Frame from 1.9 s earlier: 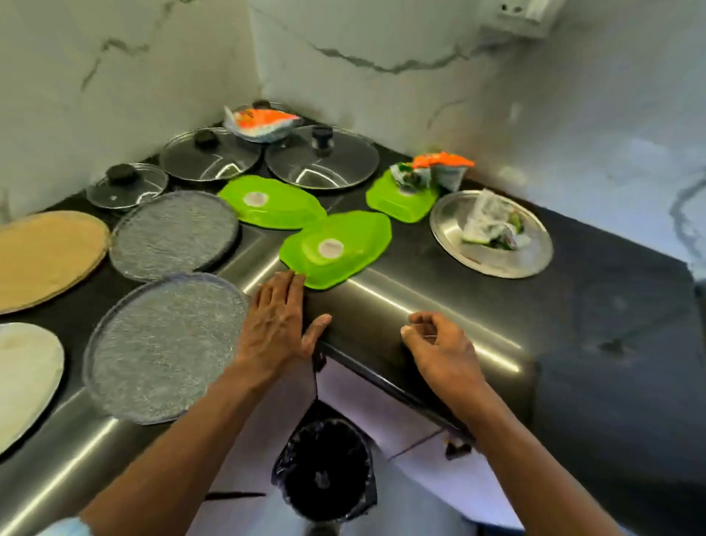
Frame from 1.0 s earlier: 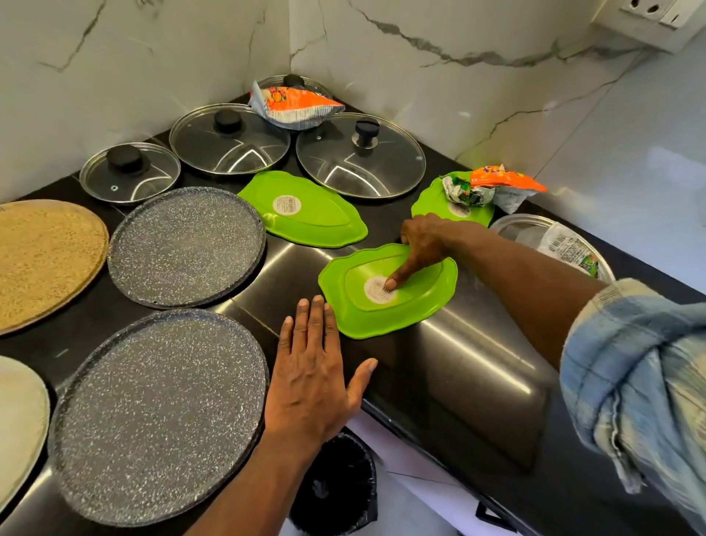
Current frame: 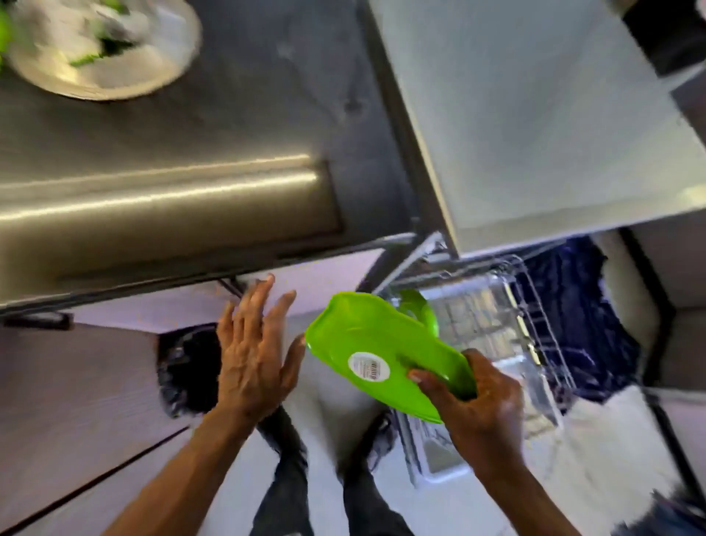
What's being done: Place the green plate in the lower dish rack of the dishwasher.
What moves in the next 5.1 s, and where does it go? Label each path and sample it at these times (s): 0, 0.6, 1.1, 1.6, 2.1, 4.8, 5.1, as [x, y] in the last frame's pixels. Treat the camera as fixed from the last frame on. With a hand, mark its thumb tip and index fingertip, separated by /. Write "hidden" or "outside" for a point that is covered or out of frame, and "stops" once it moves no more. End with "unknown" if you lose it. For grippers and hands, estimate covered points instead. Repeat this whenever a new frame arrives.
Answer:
green plastic tray: [388, 356] [468, 335] [425, 294] [423, 299] [421, 305] stops
left hand: [301, 338]/[287, 293] [402, 366]/[383, 364] [393, 358]/[384, 353] [398, 353]/[389, 349] [422, 323]/[420, 296] outside outside
right hand: [420, 373]/[447, 388] [478, 346]/[481, 352] [434, 313]/[436, 309] [430, 324]/[431, 315] [471, 342]/[466, 326] outside outside

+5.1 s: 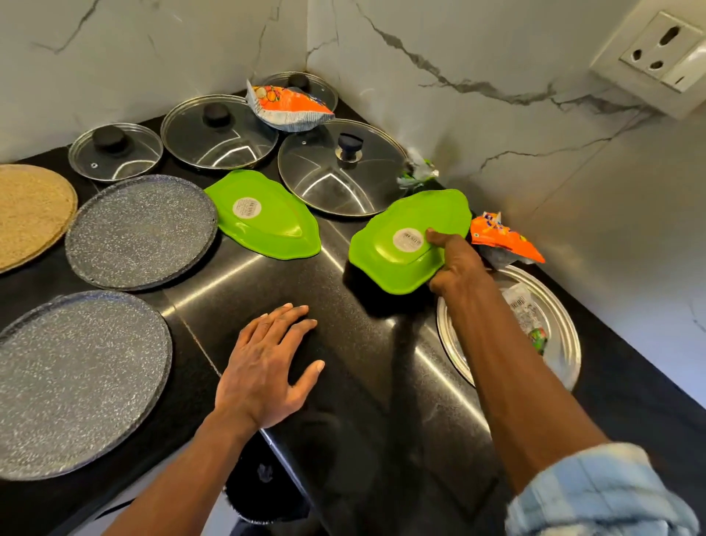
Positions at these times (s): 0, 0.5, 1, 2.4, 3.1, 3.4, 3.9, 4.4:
green plastic tray: [409, 240] [455, 484] outside outside outside stops
left hand: [319, 360]/[311, 321] [322, 371]/[316, 340] outside outside outside outside outside [262, 405]/[248, 343]
right hand: [416, 232]/[420, 229] [522, 479]/[494, 486] outside outside outside outside outside [307, 498]/[302, 492]

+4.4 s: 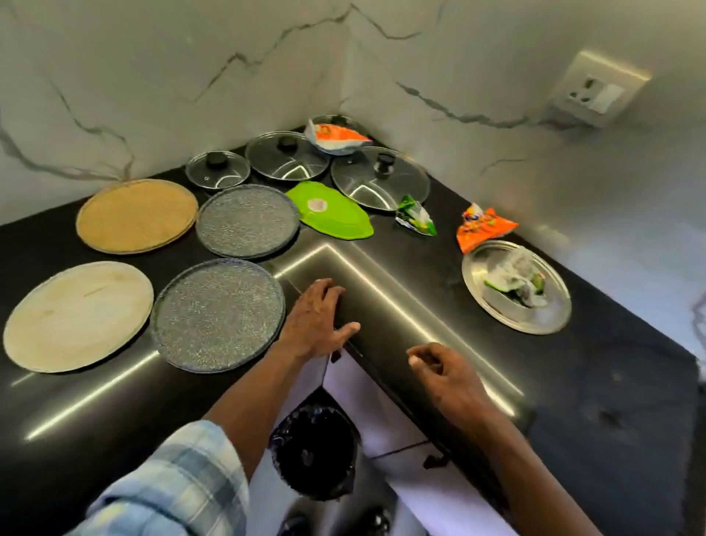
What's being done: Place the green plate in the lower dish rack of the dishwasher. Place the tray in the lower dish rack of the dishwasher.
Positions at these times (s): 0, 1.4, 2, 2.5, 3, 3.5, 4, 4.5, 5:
green plastic tray: [330, 211] [356, 220] [456, 357] outside outside outside outside outside outside
left hand: [359, 325]/[339, 291] [368, 312]/[353, 275] [370, 325]/[363, 300] outside outside outside outside outside outside
right hand: [410, 362]/[406, 360] [358, 232]/[367, 228] [453, 375]/[467, 370] outside outside outside outside outside outside

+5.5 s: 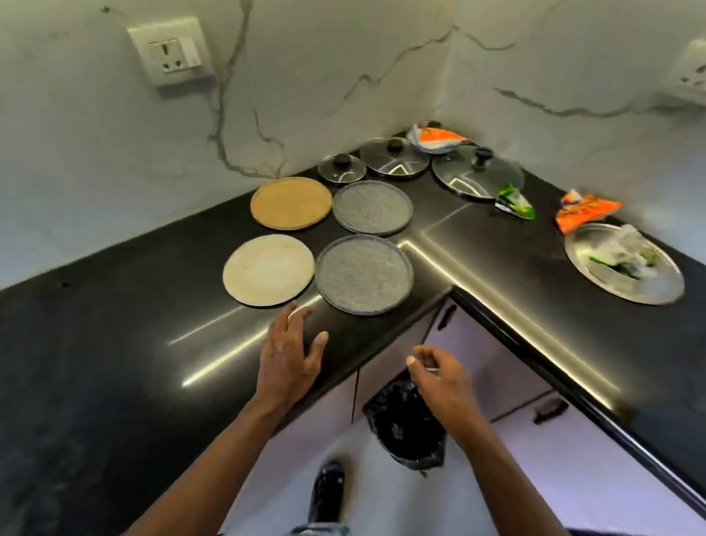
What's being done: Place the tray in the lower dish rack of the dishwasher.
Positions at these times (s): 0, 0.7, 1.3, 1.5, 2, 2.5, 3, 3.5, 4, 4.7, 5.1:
large grey speckled plate: [364, 274] [360, 274] [364, 279] [364, 280] [370, 286] [371, 282] [369, 278] [373, 274] [376, 275] [383, 277] [413, 306]
small grey speckled plate: [373, 207] [373, 207] [373, 207] [373, 207] [373, 207] [380, 204] [379, 212] [374, 270] [377, 274] [385, 275] [410, 305]
cream round plate: [268, 270] [268, 270] [268, 267] [271, 260] [371, 275] [372, 278] [369, 276] hidden hidden hidden hidden
tan speckled plate: [291, 203] [291, 203] [291, 203] [291, 203] [291, 203] [291, 203] [291, 203] [291, 203] [300, 200] [347, 238] [400, 295]
left hand: [323, 335]/[310, 311] [257, 282]/[229, 262] [228, 262]/[232, 261] [230, 265]/[239, 261] [340, 266]/[332, 266] [358, 217]/[343, 222] [348, 207]/[343, 207] [333, 264]/[327, 264] [286, 212]/[253, 218] [302, 248]/[302, 242] [380, 273]/[367, 264]
right hand: [407, 359]/[410, 356] [395, 285]/[394, 296] [398, 297]/[396, 296] [397, 301]/[394, 295] [402, 281]/[404, 286] [416, 272]/[413, 281] [417, 260]/[410, 274] [409, 249]/[406, 268] [410, 258]/[406, 265] [425, 252]/[407, 272] [476, 292]/[446, 308]

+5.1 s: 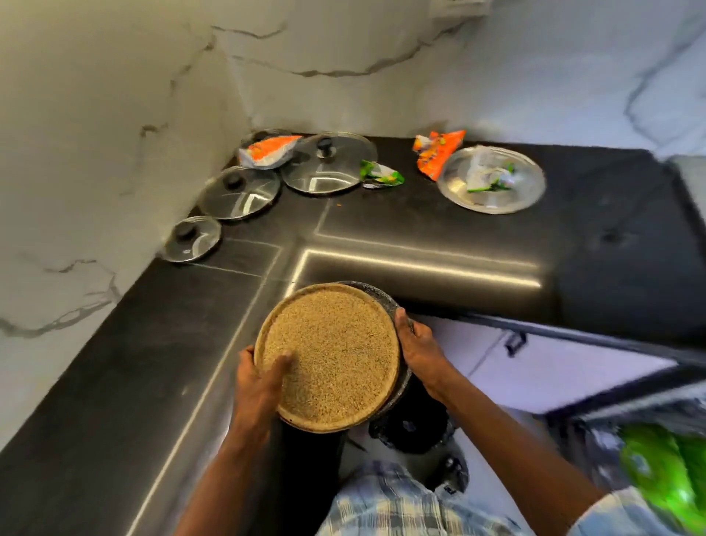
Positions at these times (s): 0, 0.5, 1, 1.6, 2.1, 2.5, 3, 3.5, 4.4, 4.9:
large grey speckled plate: [347, 356] outside outside outside outside outside outside outside outside outside
small grey speckled plate: [344, 351] hidden hidden outside outside outside outside outside hidden hidden
tan speckled plate: [328, 356] [570, 521] outside outside outside outside outside outside stops
left hand: [293, 348]/[274, 345] [550, 484]/[523, 448] outside outside outside unknown
right hand: [395, 304]/[378, 331] outside/[667, 531] outside outside outside outside outside outside outside outside

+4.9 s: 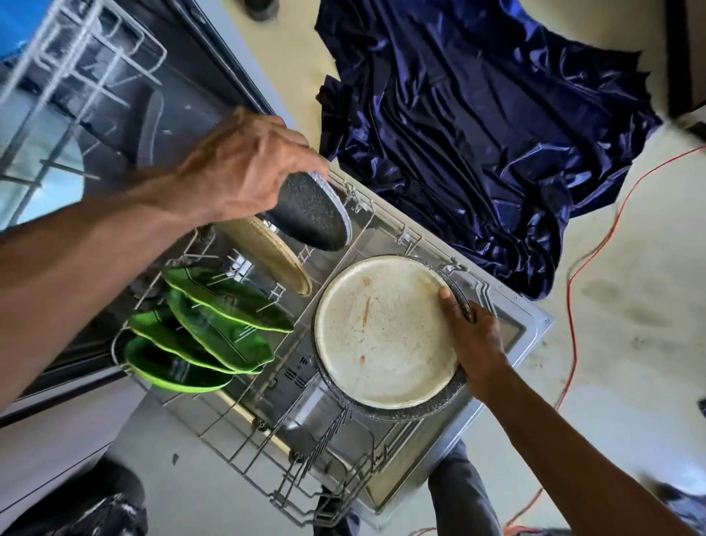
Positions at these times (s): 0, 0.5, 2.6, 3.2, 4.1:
large grey speckled plate: [392, 343] [385, 339] [414, 283] [354, 123] [286, 183]
small grey speckled plate: hidden [279, 240] hidden [286, 225] [286, 225]
cream round plate: [387, 332] [383, 328] [303, 222] [292, 205] [292, 205]
right hand: [443, 281]/[443, 301] [435, 282]/[437, 301] [501, 312]/[499, 287] [422, 108]/[414, 146] [309, 169]/[323, 166]

